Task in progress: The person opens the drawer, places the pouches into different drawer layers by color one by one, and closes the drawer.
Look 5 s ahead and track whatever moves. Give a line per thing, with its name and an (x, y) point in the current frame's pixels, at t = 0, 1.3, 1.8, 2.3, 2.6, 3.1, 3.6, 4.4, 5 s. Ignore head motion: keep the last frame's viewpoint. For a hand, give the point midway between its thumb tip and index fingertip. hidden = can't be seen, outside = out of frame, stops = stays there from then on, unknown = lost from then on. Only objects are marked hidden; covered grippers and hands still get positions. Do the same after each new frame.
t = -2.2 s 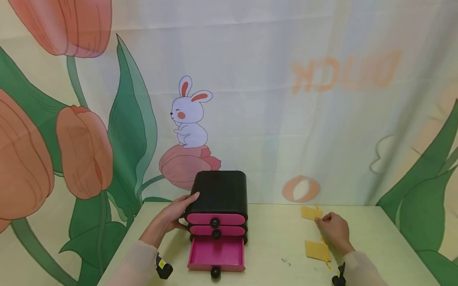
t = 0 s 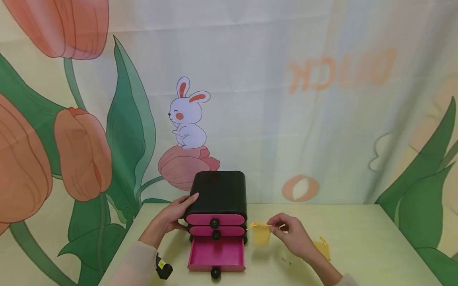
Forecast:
yellow drawstring pouch: (260, 234) (208, 252) stops
yellow drawstring pouch: (323, 249) (323, 249) (323, 249) (323, 249) (323, 249) (323, 249) (316, 249) (284, 248) (232, 251)
right hand: (265, 220) (218, 236) (217, 238) (222, 239) (248, 236) (307, 237) (321, 248) (288, 233) (240, 232)

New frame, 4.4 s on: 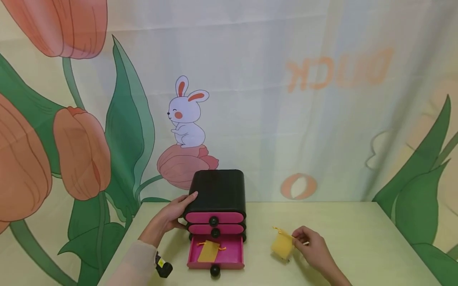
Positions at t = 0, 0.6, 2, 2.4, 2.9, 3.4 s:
yellow drawstring pouch: (283, 245) (231, 249) (229, 252) (229, 252) (229, 252) hidden
pink drawer with black knob: (216, 255) (216, 255) (216, 255) (216, 255) (216, 255) (215, 241)
right hand: (287, 231) (239, 230) (220, 268) (222, 269) (217, 264) (216, 243)

